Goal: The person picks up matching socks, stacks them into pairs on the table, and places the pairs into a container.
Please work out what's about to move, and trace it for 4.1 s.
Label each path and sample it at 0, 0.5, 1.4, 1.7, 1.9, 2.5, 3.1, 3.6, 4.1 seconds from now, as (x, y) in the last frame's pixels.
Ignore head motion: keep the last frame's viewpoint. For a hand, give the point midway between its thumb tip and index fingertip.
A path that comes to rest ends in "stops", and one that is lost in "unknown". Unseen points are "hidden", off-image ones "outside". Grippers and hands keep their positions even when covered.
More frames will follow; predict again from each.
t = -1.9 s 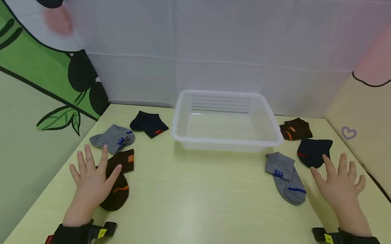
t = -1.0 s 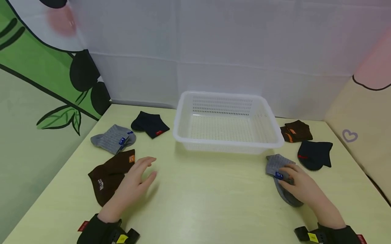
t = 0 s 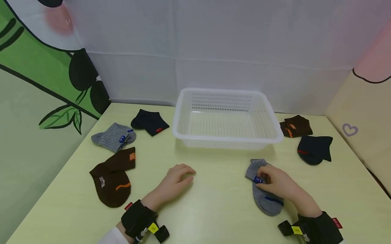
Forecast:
gray sock with blue logo: (264, 188) (245, 188) (224, 184) (224, 183) (224, 183) (224, 176) (224, 164) stops
left hand: (189, 175) (203, 178) (210, 177) (212, 180) (212, 180) (207, 175) (192, 168) (191, 166) (191, 165)
right hand: (251, 182) (233, 183) (216, 177) (216, 177) (217, 176) (234, 160) (250, 155) (249, 160) (247, 159)

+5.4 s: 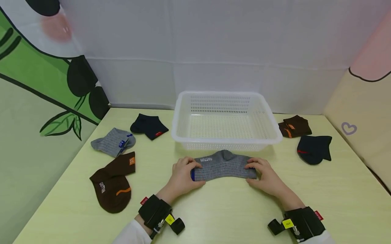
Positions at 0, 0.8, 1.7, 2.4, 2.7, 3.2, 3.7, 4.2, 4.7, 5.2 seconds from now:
gray sock with blue logo: (224, 166) (224, 167) (224, 167) (225, 157) (225, 163) stops
left hand: (198, 175) (192, 169) (187, 165) (188, 162) (186, 157) (181, 157) (190, 160) (186, 161) (195, 165) (195, 166)
right hand: (239, 174) (243, 171) (246, 170) (249, 159) (257, 152) (257, 156) (251, 162) (247, 166) (244, 170) (243, 170)

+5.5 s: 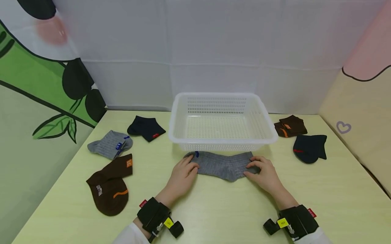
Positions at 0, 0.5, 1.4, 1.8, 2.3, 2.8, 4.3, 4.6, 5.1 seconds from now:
gray sock with blue logo: (111, 144) (111, 144) (111, 144) (111, 144) (111, 144) (111, 141) (105, 142) (114, 141) (124, 144)
brown sock with orange marks: (109, 184) (109, 184) (109, 184) (109, 184) (109, 184) (109, 184) (109, 184) (109, 184) (127, 186)
left hand: (192, 168) (191, 168) (188, 164) (184, 159) (148, 142) (125, 145) (119, 149) (128, 149) (138, 154)
right hand: (240, 170) (243, 163) (248, 160) stops

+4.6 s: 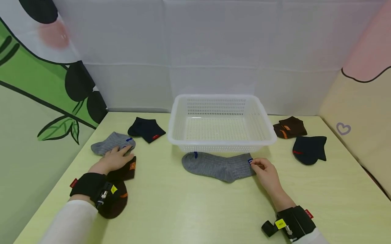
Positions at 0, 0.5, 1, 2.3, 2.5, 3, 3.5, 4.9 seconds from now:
gray sock with blue logo: (114, 142) (124, 145) (135, 151) (176, 184) (181, 189) (192, 195) (200, 199) (208, 212)
brown sock with orange marks: (119, 184) (124, 185) (125, 194) (116, 204) stops
left hand: (127, 150) (138, 155) (146, 163) (185, 209) (192, 217) (206, 224) (205, 208) (202, 201)
right hand: (246, 163) (246, 163) (246, 163) (246, 163) (246, 163) (246, 163) (250, 160) (207, 197)

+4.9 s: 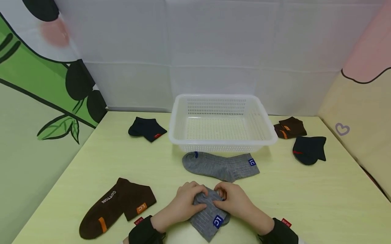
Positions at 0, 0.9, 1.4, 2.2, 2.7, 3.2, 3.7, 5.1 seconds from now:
gray sock with blue logo: (210, 211) (214, 207) (225, 206) (227, 203) (228, 201) (227, 206) (217, 204) (209, 199)
left hand: (203, 200) (195, 187) (200, 190) (194, 191) (196, 190) (205, 196) (211, 194) (204, 189)
right hand: (208, 197) (215, 190) (232, 188) (241, 188) (249, 188) (245, 199) (219, 201) (213, 195)

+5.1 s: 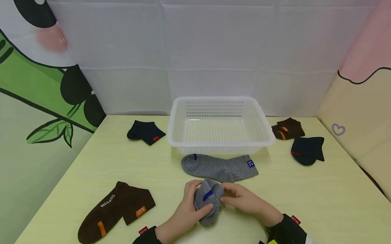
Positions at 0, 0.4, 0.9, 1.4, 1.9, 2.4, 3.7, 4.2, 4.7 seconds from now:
gray sock with blue logo: (209, 201) (219, 213) (218, 213) (221, 212) (224, 208) (227, 204) (225, 199) stops
left hand: (203, 191) (205, 197) (205, 194) (196, 197) (196, 197) (193, 188) (185, 191) (182, 185) (185, 184)
right hand: (213, 197) (212, 197) (210, 208) (222, 208) (239, 198) (239, 193) (246, 189) (248, 191) (247, 185)

